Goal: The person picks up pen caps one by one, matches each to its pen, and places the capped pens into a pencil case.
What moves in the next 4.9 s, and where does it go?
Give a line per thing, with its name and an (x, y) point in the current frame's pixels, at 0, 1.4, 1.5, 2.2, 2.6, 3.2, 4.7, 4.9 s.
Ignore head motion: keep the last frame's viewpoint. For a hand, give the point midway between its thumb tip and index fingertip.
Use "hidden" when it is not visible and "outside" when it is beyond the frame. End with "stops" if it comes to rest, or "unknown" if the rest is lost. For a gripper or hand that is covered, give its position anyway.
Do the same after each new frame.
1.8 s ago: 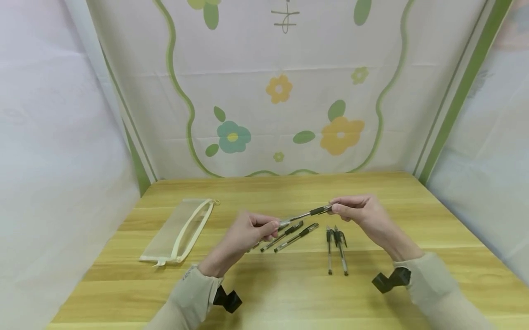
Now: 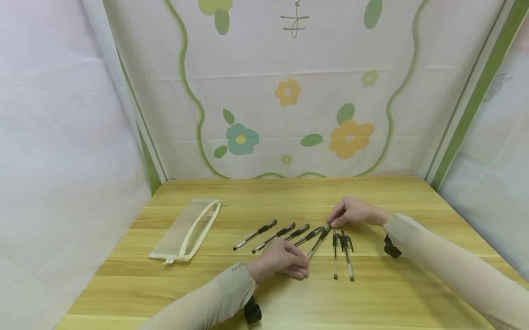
black gel pen: (335, 255) (335, 255) (335, 255) (335, 255) (332, 251) (330, 251) (312, 221) (308, 215)
left hand: (309, 265) (335, 259) (336, 260) (337, 266) (333, 270) (325, 271) (310, 238) (306, 234)
right hand: (331, 226) (346, 227) (348, 228) (350, 231) (352, 231) (355, 231) (347, 235) (344, 239)

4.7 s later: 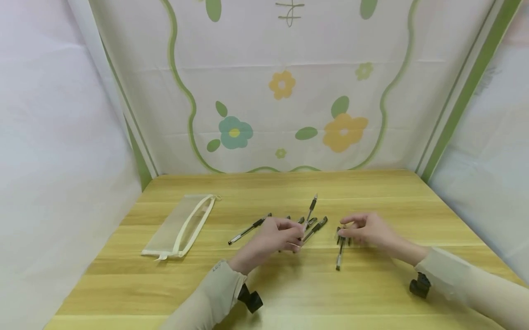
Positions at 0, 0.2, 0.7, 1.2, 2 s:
clear pen cap with black clip: (338, 235) (338, 234) (338, 233) (345, 208) (351, 194)
right hand: (342, 229) (339, 233) (336, 235) (345, 208) (353, 193)

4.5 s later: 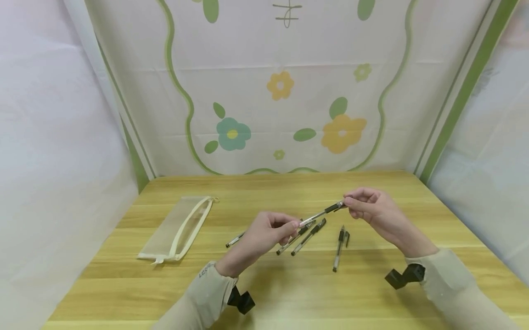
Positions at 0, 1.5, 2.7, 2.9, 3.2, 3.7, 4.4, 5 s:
black gel pen: (320, 214) (320, 216) (331, 229) (330, 230) (327, 236) stops
clear pen cap with black clip: (339, 205) (339, 207) (344, 216) (341, 217) (336, 222) stops
left hand: (301, 228) (302, 228) (318, 249) (319, 254) (317, 261) (316, 260) (333, 255) (344, 258)
right hand: (348, 201) (347, 204) (349, 213) (345, 215) (341, 219) (338, 222) (348, 215) (359, 229)

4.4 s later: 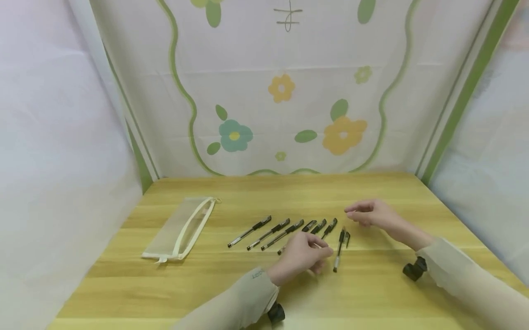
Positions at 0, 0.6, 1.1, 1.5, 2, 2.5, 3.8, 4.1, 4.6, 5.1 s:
black gel pen: (339, 249) (339, 249) (340, 248) (341, 248) (341, 247) (340, 249) (338, 238) (338, 228) (325, 215) (320, 210)
left hand: (333, 255) (344, 258) (342, 262) (338, 264) (337, 267) (334, 268) (331, 252) (330, 244) (317, 234) (312, 229)
right hand: (349, 216) (359, 229) (359, 233) (358, 234) (359, 234) (359, 234) (362, 234) (363, 238) (358, 240) (357, 240)

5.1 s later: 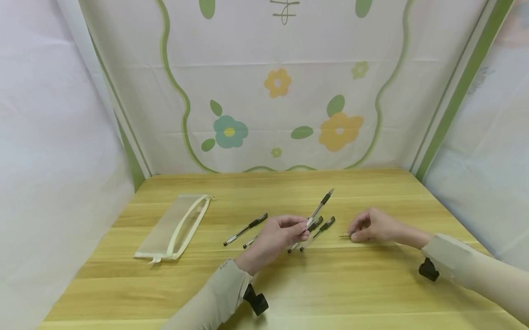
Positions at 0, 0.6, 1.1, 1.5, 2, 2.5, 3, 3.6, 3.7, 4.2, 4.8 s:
black gel pen: (318, 208) (313, 201) (322, 208) (328, 216) (330, 213) (328, 211) (329, 210) (327, 211) (325, 211) (324, 214) (335, 223)
clear pen cap with black clip: (348, 236) (366, 194) (362, 193) (355, 198) (353, 204) (352, 204) (353, 204) (350, 206) (347, 207) (344, 208) (352, 215)
left hand: (309, 227) (301, 219) (304, 226) (309, 231) (307, 226) (304, 222) (303, 220) (301, 221) (300, 221) (300, 225) (318, 241)
right hand: (354, 237) (374, 193) (369, 190) (364, 194) (361, 201) (360, 203) (362, 204) (360, 205) (358, 207) (352, 209) (360, 212)

